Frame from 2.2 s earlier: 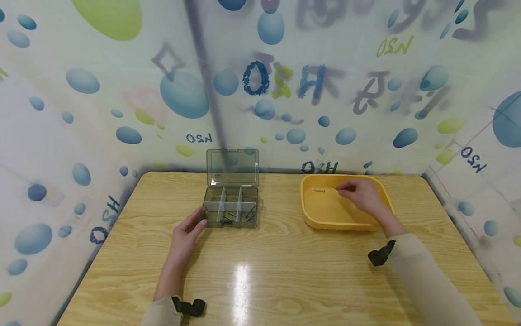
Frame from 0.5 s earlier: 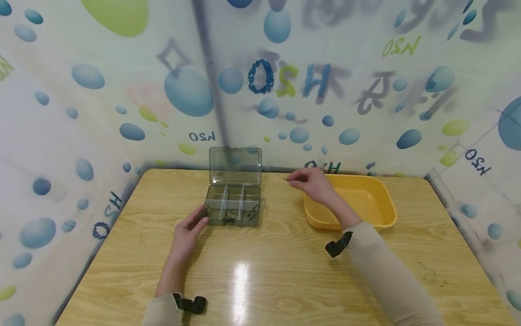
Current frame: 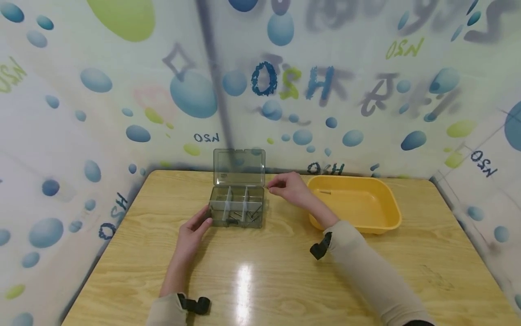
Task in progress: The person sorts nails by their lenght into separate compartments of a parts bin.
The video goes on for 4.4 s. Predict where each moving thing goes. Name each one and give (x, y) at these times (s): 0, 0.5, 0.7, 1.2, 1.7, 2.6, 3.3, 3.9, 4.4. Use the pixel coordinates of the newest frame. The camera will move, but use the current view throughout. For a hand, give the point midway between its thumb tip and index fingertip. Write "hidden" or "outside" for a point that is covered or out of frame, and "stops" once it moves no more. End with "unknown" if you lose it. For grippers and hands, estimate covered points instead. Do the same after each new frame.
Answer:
small dark nail: (264, 187) (234, 201) (232, 202) hidden hidden hidden hidden hidden hidden
right hand: (264, 189) (235, 203) (232, 204) (238, 202) (254, 197) (316, 189) (326, 193) (322, 194) (320, 194)

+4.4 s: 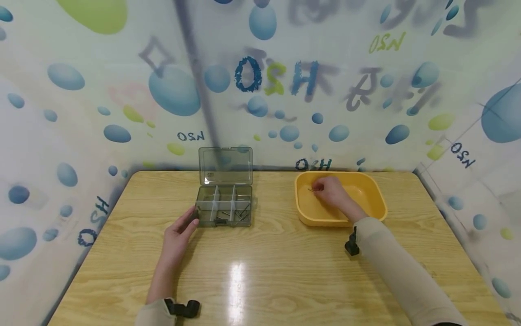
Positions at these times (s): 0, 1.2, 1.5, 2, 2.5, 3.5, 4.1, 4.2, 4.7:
small dark nail: (312, 190) (307, 187) (299, 185) (278, 182) (255, 186) (219, 203) hidden hidden hidden
right hand: (309, 190) (305, 189) (296, 187) (276, 185) (253, 189) (218, 206) (224, 204) (226, 203) (235, 201)

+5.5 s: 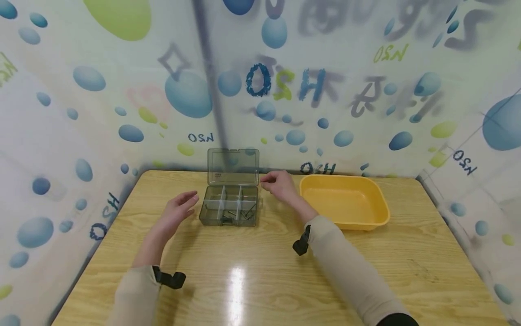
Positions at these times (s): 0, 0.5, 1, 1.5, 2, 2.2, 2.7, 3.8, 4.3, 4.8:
translucent gray parts bin with hinged lid: (232, 188) (232, 188) (232, 188) (230, 189) (231, 194) (231, 198) (229, 204) stops
left hand: (192, 193) (196, 162) (203, 158) (201, 158) (200, 162) (202, 170) (205, 191) (209, 208) stops
right hand: (256, 182) (257, 167) (252, 164) (249, 163) (248, 170) (247, 173) (243, 193) (243, 210) (231, 219) (222, 217)

